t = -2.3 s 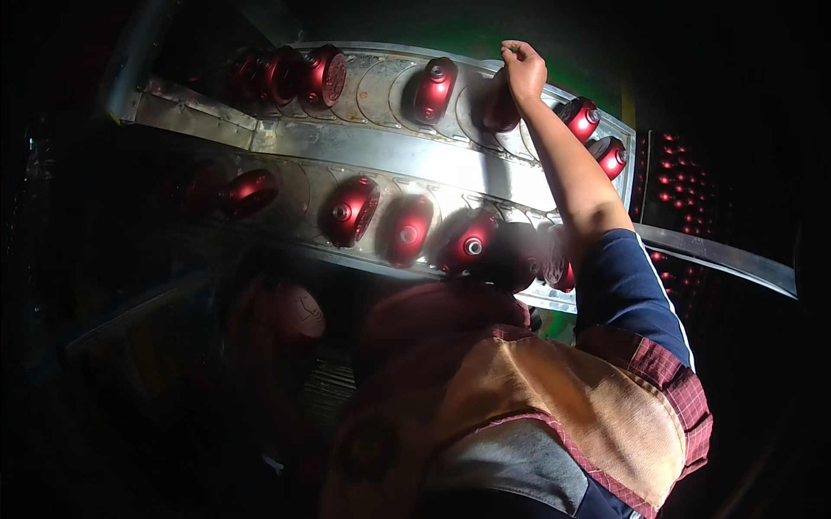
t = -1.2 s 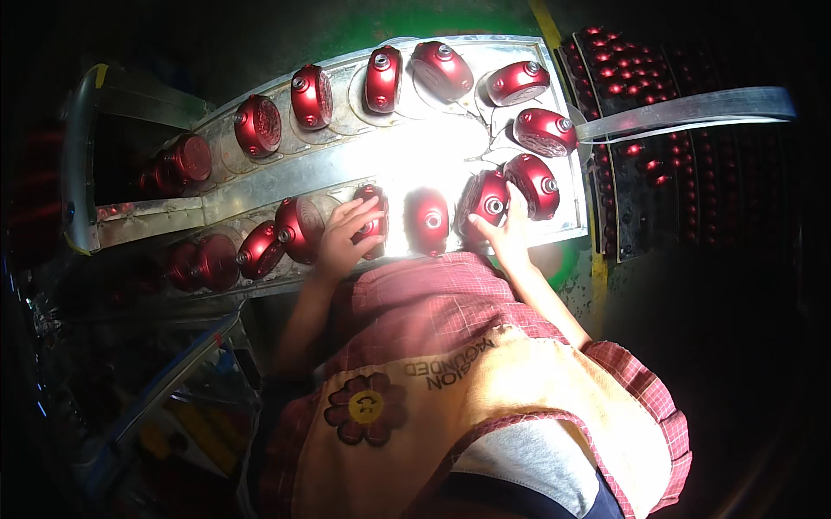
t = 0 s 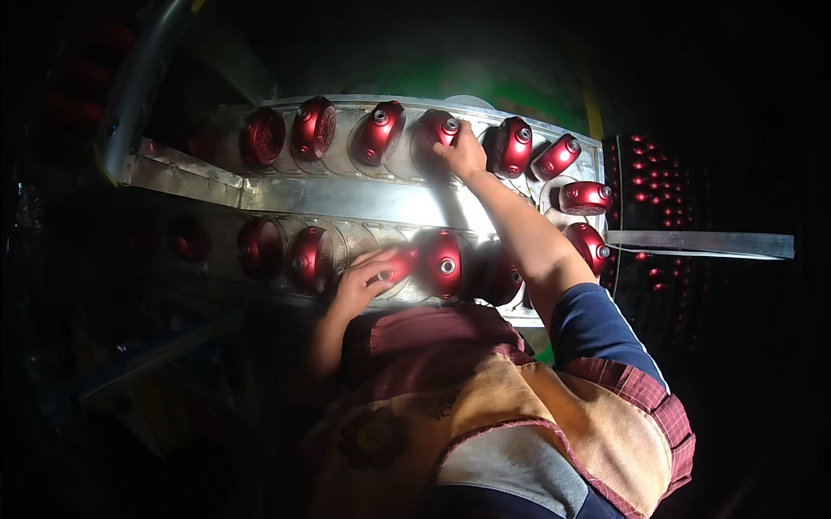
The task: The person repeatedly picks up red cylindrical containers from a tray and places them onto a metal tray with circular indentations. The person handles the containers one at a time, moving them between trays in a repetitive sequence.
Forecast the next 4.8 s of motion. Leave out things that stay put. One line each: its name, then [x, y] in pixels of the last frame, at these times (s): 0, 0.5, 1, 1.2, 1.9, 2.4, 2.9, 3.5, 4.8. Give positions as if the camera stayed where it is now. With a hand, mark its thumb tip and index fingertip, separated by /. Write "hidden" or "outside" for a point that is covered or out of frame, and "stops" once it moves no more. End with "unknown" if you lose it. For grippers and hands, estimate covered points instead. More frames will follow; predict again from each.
red round bottle: [439, 135] [451, 132] [394, 140] [394, 140] [394, 140] [394, 140] hidden hidden hidden
red round bottle: [390, 267] [442, 283] [482, 302] [482, 302] [482, 302] [482, 302] [482, 302] hidden hidden
red round bottle: hidden [219, 232] [260, 228] [273, 230] [323, 225] [365, 216] [421, 208] [494, 222] hidden
left hand: [386, 284]/[393, 263] [437, 255]/[435, 235] [278, 214]/[246, 223] [285, 214]/[258, 212] [322, 207]/[292, 189] [401, 193]/[396, 176] [428, 181]/[432, 163] [574, 264]/[575, 265] [582, 183]/[581, 181]
right hand: [435, 147]/[460, 119] [450, 132]/[480, 117] [567, 207]/[572, 183] [595, 240]/[601, 219] [601, 306]/[607, 288] [604, 331]/[610, 315] [595, 328]/[602, 317] [623, 312]/[626, 304] [684, 273]/[683, 267]

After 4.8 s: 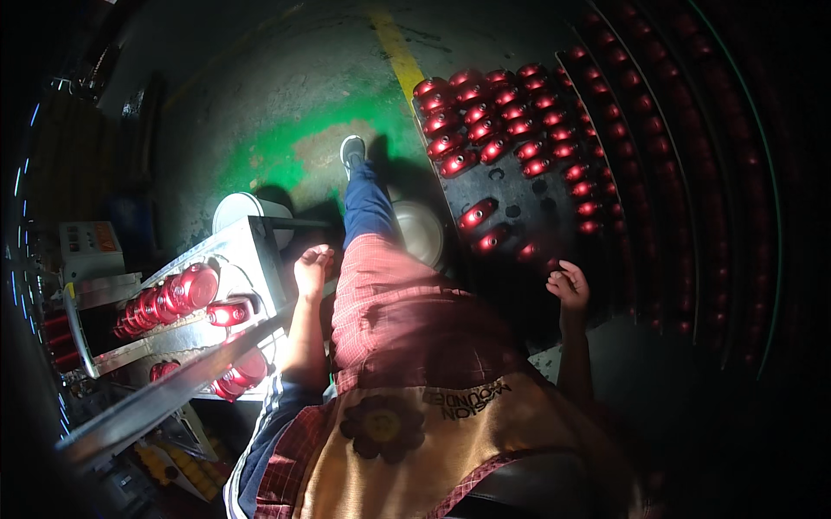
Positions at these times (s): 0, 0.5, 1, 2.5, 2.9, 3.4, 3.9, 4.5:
red round bottle: hidden hidden hidden [476, 142] [481, 138] [469, 131] [488, 237] [491, 306]
red round bottle: hidden hidden hidden [499, 191] [501, 199] [485, 213] [443, 279] [415, 349]
left hand: [328, 253]/[329, 250] [369, 266]/[372, 269] [294, 205]/[298, 202] [461, 136]/[478, 138] [467, 151]/[484, 144] [461, 122]/[479, 124] [501, 230]/[488, 253] [502, 298]/[483, 319]
right hand: [556, 275]/[558, 263] [507, 180]/[506, 172] [382, 66]/[377, 64] [438, 174]/[457, 183] [478, 198]/[495, 195] [466, 210]/[477, 217] [425, 295]/[436, 293] [414, 349]/[437, 348]

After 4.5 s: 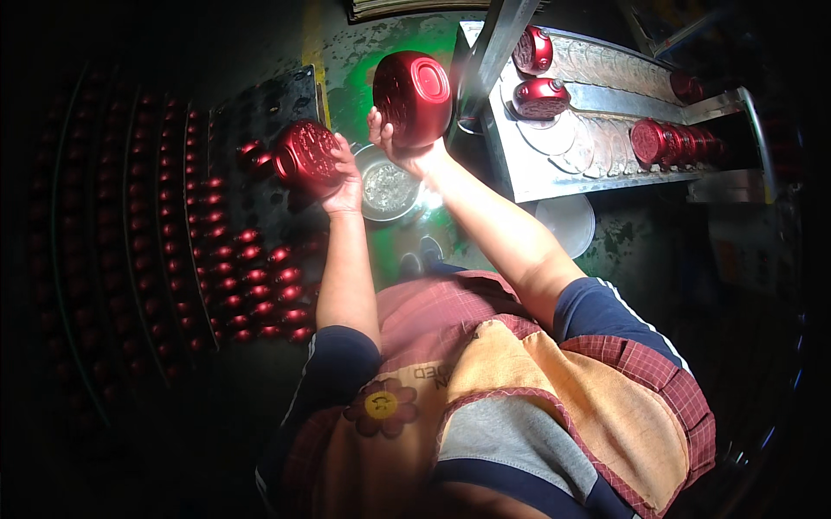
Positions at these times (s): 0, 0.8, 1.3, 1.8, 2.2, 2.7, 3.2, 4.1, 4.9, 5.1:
red round bottle: [309, 158] [610, 165] [651, 112] [691, 125] [691, 125] hidden hidden hidden hidden hidden
red round bottle: [412, 99] [652, 128] [646, 107] [663, 115] [670, 125] hidden hidden hidden hidden hidden
red round bottle: [540, 99] [540, 99] [540, 99] [540, 99] [603, 117] [657, 140] hidden hidden hidden hidden
red round bottle: [338, 313] [338, 313] [338, 313] [338, 313] [338, 313] [338, 313] [338, 313] [351, 335] [310, 209] [310, 198]
red round bottle: [319, 246] [319, 246] [319, 246] [319, 246] [319, 246] [319, 246] [319, 246] [346, 225] [380, 125] [382, 127]
left hand: [298, 167]/[321, 138] [561, 164]/[542, 133] [630, 130]/[634, 108] [634, 149]/[632, 130] [595, 205]/[590, 192] [503, 276]/[497, 265] [353, 326]/[337, 322] [351, 347]/[334, 349] [304, 213]/[318, 179] [307, 206]/[321, 172]
right hand: [411, 98]/[381, 99] [646, 133]/[654, 118] [636, 114]/[638, 98] [654, 118]/[663, 102] [614, 124]/[631, 109] [661, 132]/[677, 124] [411, 253]/[383, 244] [339, 216]/[335, 204] [368, 115]/[343, 130] [376, 113]/[350, 126]

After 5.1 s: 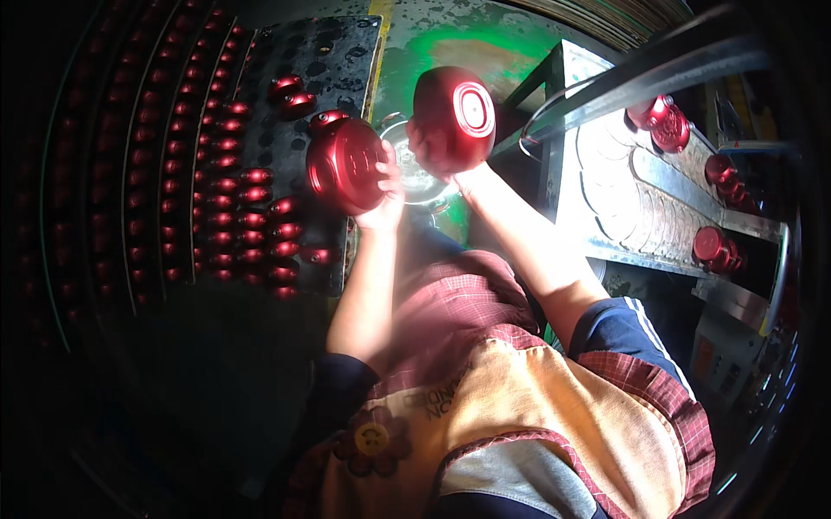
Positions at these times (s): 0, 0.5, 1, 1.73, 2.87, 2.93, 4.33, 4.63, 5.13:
red round bottle: [348, 165] [384, 252] [678, 226] [699, 229] hidden hidden hidden hidden hidden
red round bottle: [453, 119] [560, 245] [687, 224] [709, 231] hidden hidden hidden hidden hidden
red round bottle: [284, 273] [284, 273] [284, 273] [284, 273] [284, 273] [283, 270] [348, 163] [338, 163] [351, 226]
red round bottle: [317, 254] [317, 254] [317, 254] [317, 254] [317, 254] [320, 255] [451, 99] [446, 100] [540, 210]
left hand: [342, 171]/[371, 140] [351, 249]/[362, 221] [664, 222]/[670, 192] [654, 243]/[658, 231] [302, 287]/[285, 285] [299, 281]/[283, 281] [339, 163]/[365, 132] [337, 158]/[361, 125] [324, 221]/[354, 198]
right hand: [455, 104]/[423, 106] [599, 241]/[586, 230] [691, 226]/[703, 219] [700, 240]/[709, 230] [344, 278]/[325, 268] [339, 270]/[321, 262] [462, 91]/[445, 88] [462, 87]/[424, 87] [564, 203]/[540, 188]

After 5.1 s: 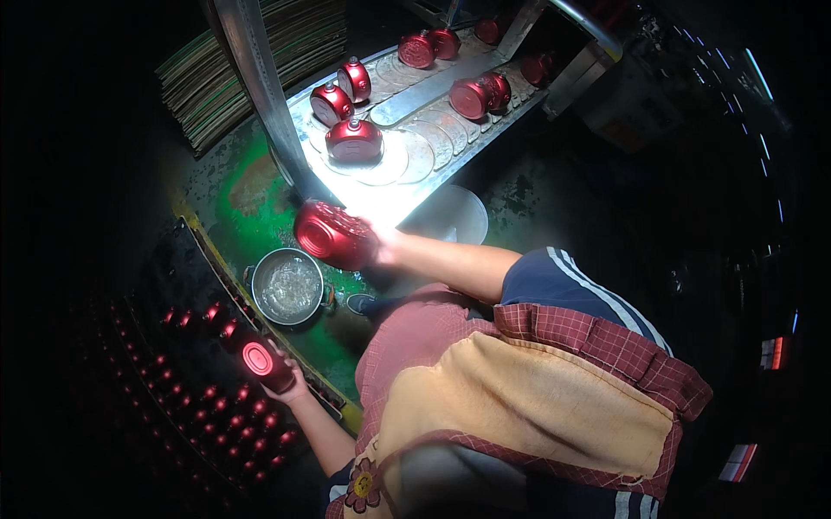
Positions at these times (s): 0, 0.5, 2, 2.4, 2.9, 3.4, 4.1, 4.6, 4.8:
red round bottle: [265, 362] [383, 226] [507, 78] [507, 78] [507, 78] hidden hidden hidden hidden
red round bottle: [335, 236] [492, 111] [504, 81] [511, 81] [526, 73] hidden hidden hidden hidden
left hand: [257, 373]/[261, 344] [351, 250]/[331, 227] [481, 170]/[478, 164] [466, 174]/[460, 169] [453, 234]/[449, 228] [354, 411]/[351, 404] [305, 416]/[290, 426] [319, 431]/[308, 437] [325, 438]/[309, 440]
right hand: [350, 211]/[332, 221] [488, 114]/[492, 96] [489, 92]/[503, 73] [500, 85]/[512, 68] [442, 205]/[425, 201] [362, 366]/[347, 365] [272, 383]/[260, 392] [268, 370]/[249, 373] [267, 360]/[252, 347]

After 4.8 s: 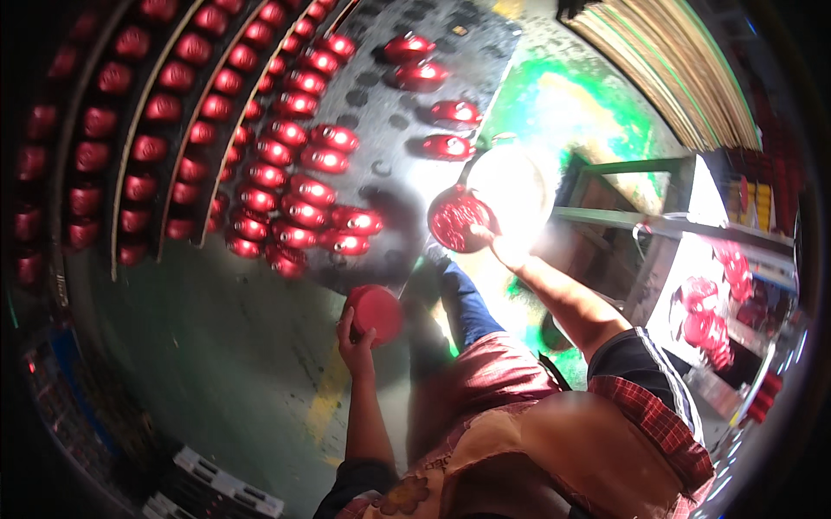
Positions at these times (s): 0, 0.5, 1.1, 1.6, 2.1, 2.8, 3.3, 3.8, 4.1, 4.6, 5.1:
red round bottle: [373, 314] [543, 260] [602, 192] [595, 218] [702, 322] [712, 306] [718, 325] [711, 313] [698, 312] [694, 319] [694, 319]
red round bottle: [462, 219] [705, 291] [751, 252] [754, 359] [748, 364] [748, 354] [751, 361] [751, 361] [751, 361] hidden hidden
red round bottle: hidden hidden [679, 296] [679, 296] [679, 296] [679, 296] [712, 321] [748, 358] [748, 358] hidden hidden
red round bottle: hidden hidden [710, 248] [710, 248] [710, 248] [710, 248] [701, 312] [713, 318] [721, 324] stops
left hand: [371, 330]/[350, 308] [502, 253]/[528, 231] [590, 188]/[612, 172] [580, 207]/[601, 203] [698, 318]/[709, 292] [699, 324]/[715, 310] [713, 318]/[721, 309] [711, 318]/[715, 309] [718, 288]/[720, 279] [666, 232]/[664, 220] [663, 272]/[657, 259]
right hand: [471, 229]/[473, 197] [661, 226]/[646, 216] [685, 197]/[672, 184] [709, 297]/[704, 282] [709, 327]/[719, 320] [705, 323]/[719, 316] [707, 322]/[716, 324] [709, 317]/[722, 317] [706, 316]/[714, 316] [697, 351]/[705, 349] [677, 380]/[681, 375]

